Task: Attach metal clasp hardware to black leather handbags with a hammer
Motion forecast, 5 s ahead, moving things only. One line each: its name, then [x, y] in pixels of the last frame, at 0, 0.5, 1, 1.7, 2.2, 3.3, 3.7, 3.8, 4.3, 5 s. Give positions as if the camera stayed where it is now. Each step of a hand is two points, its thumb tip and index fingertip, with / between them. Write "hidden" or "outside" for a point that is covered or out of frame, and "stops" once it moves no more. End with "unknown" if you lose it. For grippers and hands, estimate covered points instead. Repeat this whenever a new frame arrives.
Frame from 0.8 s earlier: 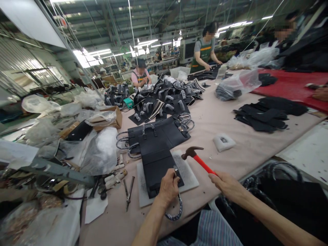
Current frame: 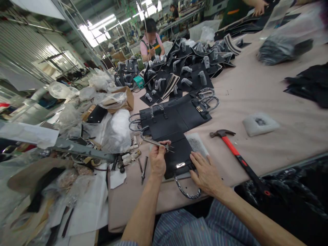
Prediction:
wide two-pronged metal punch: [158, 144] [153, 170] [154, 171] [158, 173] [158, 177] [160, 171] [160, 170] [160, 171] [160, 171] [163, 167]
left hand: [164, 145]/[166, 145] [159, 170]/[159, 168] [161, 171]/[161, 169] [163, 172]/[163, 169] [163, 175]/[164, 171] [165, 170]/[166, 167] [165, 170]/[165, 168] [165, 171]/[165, 168] [165, 171]/[165, 168] [166, 169]/[167, 166]

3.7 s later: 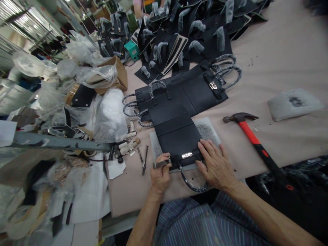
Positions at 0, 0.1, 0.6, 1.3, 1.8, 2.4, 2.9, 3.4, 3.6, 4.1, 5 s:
red and black claw hammer: [257, 145] [257, 145] [257, 145] [257, 145] [255, 146] [259, 151] [215, 170] [228, 173] [238, 180] [237, 151] [252, 152]
right hand: [198, 160]/[198, 142] [198, 159]/[197, 143] [198, 159]/[198, 143] [206, 158]/[204, 144] [255, 149]/[259, 150] [249, 143]/[251, 152] [212, 172]/[220, 176] [219, 179]/[231, 183] [239, 189]/[239, 189] [228, 151]/[236, 160] [244, 151]/[250, 161]

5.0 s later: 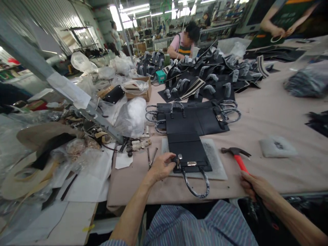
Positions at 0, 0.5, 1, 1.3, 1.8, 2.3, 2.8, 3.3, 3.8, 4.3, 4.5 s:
wide two-pronged metal punch: [179, 161] [176, 159] [139, 157] [137, 157] [139, 159] [142, 161] stops
left hand: [174, 164]/[178, 158] [179, 161]/[179, 160] [141, 156]/[141, 156] [140, 160]/[138, 162] [151, 157]/[151, 155] [178, 166]/[182, 166] [175, 165]/[180, 169] [176, 169]/[183, 169] [153, 155]/[153, 156] [156, 157]/[153, 159] [155, 160]/[153, 159]
right hand: [239, 171]/[244, 182] [192, 169]/[189, 157] [198, 173]/[196, 159] [199, 174]/[199, 163] [200, 174]/[199, 162] [206, 169]/[200, 166] [203, 166]/[200, 168] [207, 170]/[202, 171] [209, 169]/[202, 160] stops

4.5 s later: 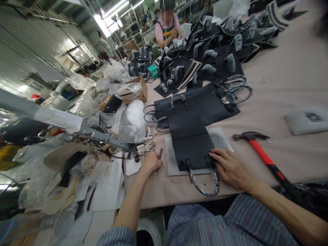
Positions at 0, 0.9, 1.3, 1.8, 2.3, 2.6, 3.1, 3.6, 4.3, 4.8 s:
narrow dark steel punch: [159, 159] [180, 151] [181, 156] [181, 158] [183, 159] [184, 159] [189, 159] [188, 160] [190, 156] [190, 152]
left hand: [160, 162]/[158, 162] [187, 152]/[179, 149] [188, 159]/[186, 156] [188, 160]/[187, 158] [190, 160]/[189, 158] [190, 160]/[191, 158] [193, 160]/[194, 158] stops
right hand: [216, 163]/[207, 155] [216, 162]/[208, 154] [216, 162]/[208, 154] [217, 162]/[208, 154] [216, 162]/[208, 154] [216, 162]/[208, 154] [217, 162]/[208, 154] [217, 162]/[208, 154] [243, 155]/[238, 146] [260, 165]/[267, 168]

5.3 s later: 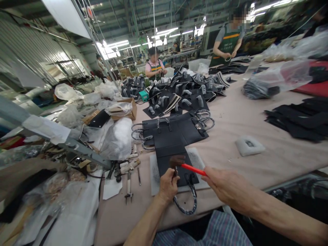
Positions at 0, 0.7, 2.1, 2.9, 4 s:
red and black claw hammer: [208, 174] [211, 178] [236, 174] stops
narrow dark steel punch: [175, 170] [175, 173] [167, 174] [166, 173] [175, 172]
right hand: [205, 172]/[212, 179] [214, 174]/[219, 182] [197, 181]/[188, 171] stops

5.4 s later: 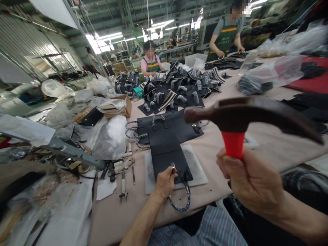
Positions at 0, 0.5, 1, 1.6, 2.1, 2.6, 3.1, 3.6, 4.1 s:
red and black claw hammer: [236, 161] [212, 175] [220, 166] [226, 170] stops
narrow dark steel punch: [174, 167] [176, 171] [174, 169] [137, 157] [144, 168] stops
thin metal awl rod: [134, 175] [134, 175] [134, 175] hidden hidden [130, 176] [167, 169] stops
left hand: [174, 175]/[177, 173] [174, 175]/[177, 174] [175, 175]/[177, 173] [143, 159]/[143, 161] [133, 172]/[134, 175] [137, 173]/[134, 176] [169, 169]/[171, 171] stops
right hand: [215, 164]/[215, 171] [207, 173]/[214, 181] [211, 167]/[209, 162] [191, 177]/[182, 167] stops

